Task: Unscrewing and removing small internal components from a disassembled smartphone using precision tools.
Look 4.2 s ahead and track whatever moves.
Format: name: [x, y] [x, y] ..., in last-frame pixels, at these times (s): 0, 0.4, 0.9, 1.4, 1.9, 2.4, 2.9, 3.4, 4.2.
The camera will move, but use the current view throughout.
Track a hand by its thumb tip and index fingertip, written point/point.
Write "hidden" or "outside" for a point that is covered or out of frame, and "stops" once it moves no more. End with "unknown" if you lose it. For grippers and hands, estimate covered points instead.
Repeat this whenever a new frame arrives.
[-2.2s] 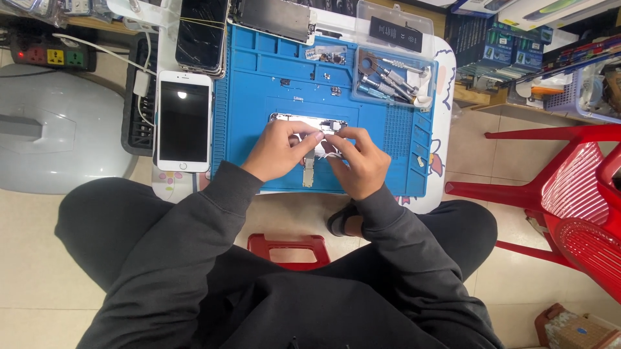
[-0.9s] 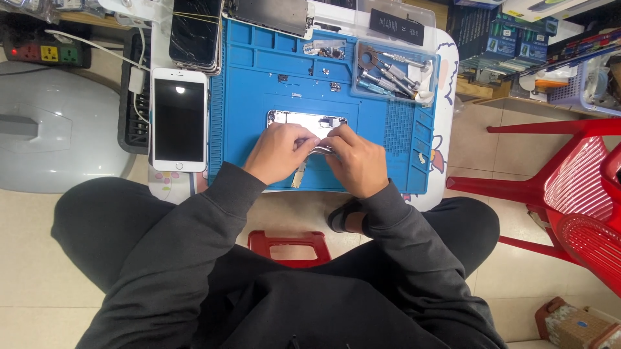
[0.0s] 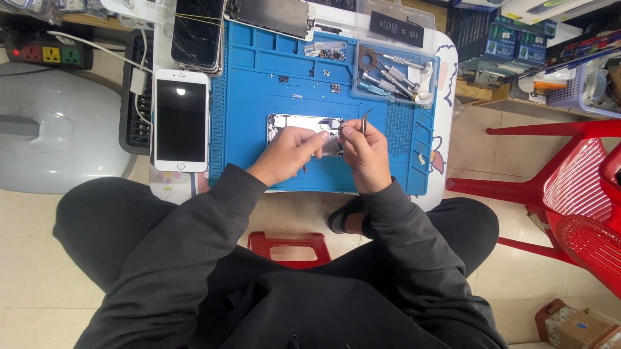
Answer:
curved metal tweezers: [365, 123] [359, 127] [348, 121] [319, 96] [307, 96] [309, 98] [316, 103] [306, 110] [301, 106]
left hand: [322, 136]/[320, 160] [324, 136]/[328, 133] [312, 133]/[315, 133] [290, 123]/[276, 102] [285, 128]/[276, 102] [283, 127]/[277, 101] [284, 130]/[278, 104] [288, 128]/[286, 106] [286, 128]/[280, 103]
right hand: [344, 130]/[343, 130] [339, 129]/[336, 129] [331, 126]/[326, 126] [313, 106]/[312, 113] [300, 108]/[299, 112] [299, 110]/[297, 112] [308, 114]/[313, 97] [307, 114]/[305, 106] [303, 110]/[303, 101]

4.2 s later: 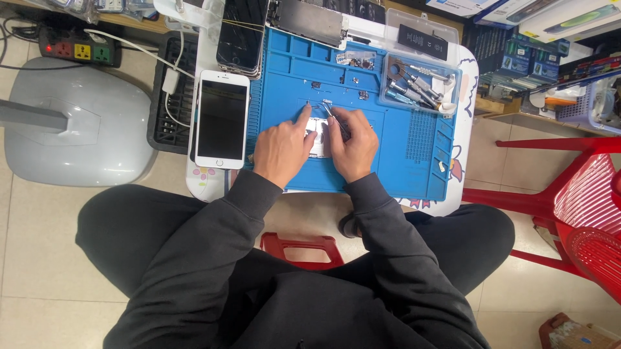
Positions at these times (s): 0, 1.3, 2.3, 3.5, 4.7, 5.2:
curved metal tweezers: [330, 113] [322, 114] [324, 112] [362, 145] [432, 107] [399, 108]
narrow phone logic board: hidden hidden hidden [325, 155] [406, 138] [387, 136]
opened phone chassis: [319, 138] [319, 138] [319, 138] [319, 138] [345, 141] [342, 143]
left hand: [314, 133]/[309, 110] [317, 134]/[308, 111] [318, 134]/[307, 111] [321, 103]/[359, 110] [355, 162]/[359, 133] [348, 164]/[353, 135]
right hand: [331, 117]/[332, 109] [325, 117]/[325, 113] [325, 116]/[324, 110] [342, 147]/[337, 141] [418, 109]/[415, 112] [387, 107]/[384, 104]

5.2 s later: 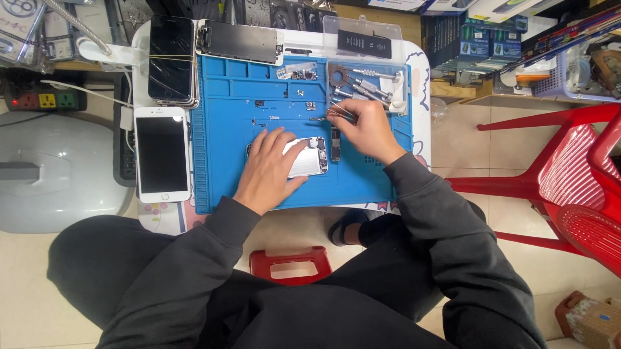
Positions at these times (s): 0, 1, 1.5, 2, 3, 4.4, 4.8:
curved metal tweezers: [343, 112] [326, 126] [329, 123] [331, 124] [336, 138] stops
left hand: [304, 175]/[304, 146] [283, 182]/[288, 171] [284, 182]/[290, 168] [283, 182]/[291, 167] [283, 182]/[288, 167] [284, 182]/[294, 157] [290, 182]/[299, 150]
right hand: [330, 114]/[327, 111] [328, 128]/[328, 123] [333, 129]/[336, 126] [332, 129]/[332, 123] [336, 165]/[331, 126] stops

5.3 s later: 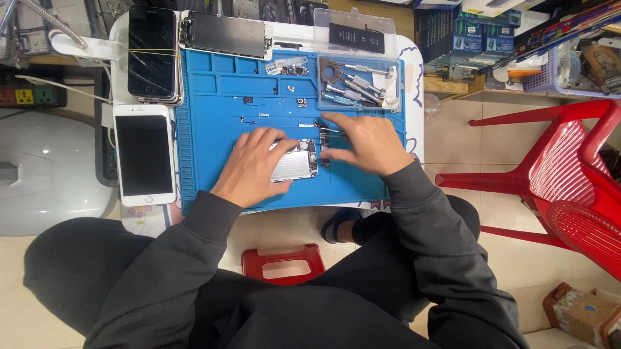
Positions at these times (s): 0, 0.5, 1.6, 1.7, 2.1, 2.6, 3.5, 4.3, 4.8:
curved metal tweezers: [333, 132] [366, 128] [381, 144] stops
silver precision screwdriver: hidden [377, 92] [377, 92] [379, 88] [387, 79] [360, 99] [330, 113] [309, 123] [308, 122]
right hand: [319, 153]/[324, 115] [368, 129]/[372, 130] [380, 90]/[380, 85] [377, 91]/[377, 87] [383, 82]/[385, 75] [366, 90]/[363, 78] [314, 119]/[321, 111] [301, 130]/[301, 122] [300, 130]/[299, 121]

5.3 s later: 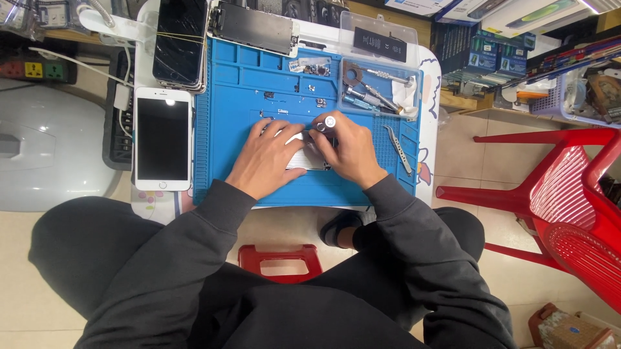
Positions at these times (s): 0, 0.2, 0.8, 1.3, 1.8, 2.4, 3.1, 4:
silver precision screwdriver: [324, 125] [324, 123] [310, 128] [305, 131] [315, 125] stops
right hand: [313, 131]/[316, 123] [314, 130]/[319, 110] [319, 132]/[307, 116] [315, 129]/[299, 121] [312, 129]/[309, 108] [322, 122]/[313, 102] stops

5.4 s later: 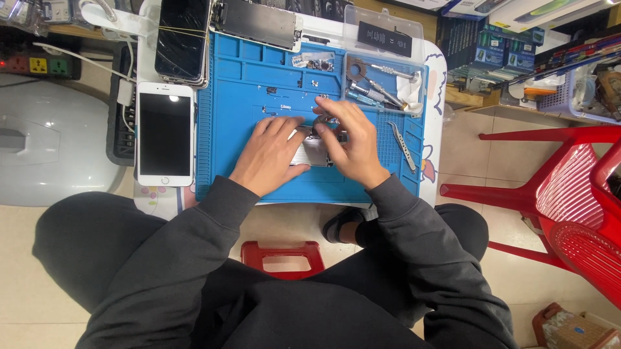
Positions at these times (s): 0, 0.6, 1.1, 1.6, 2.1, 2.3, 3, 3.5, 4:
silver precision screwdriver: [321, 118] [329, 113] [346, 104] [403, 71] [399, 86] [397, 88] [390, 86] stops
right hand: [320, 123]/[315, 98] [324, 126]/[335, 89] [331, 119]/[353, 85] [399, 79]/[413, 100] [402, 94]/[409, 100] [403, 90]/[407, 99] [398, 123]/[405, 125] [402, 143]/[404, 138] [398, 122]/[384, 121]

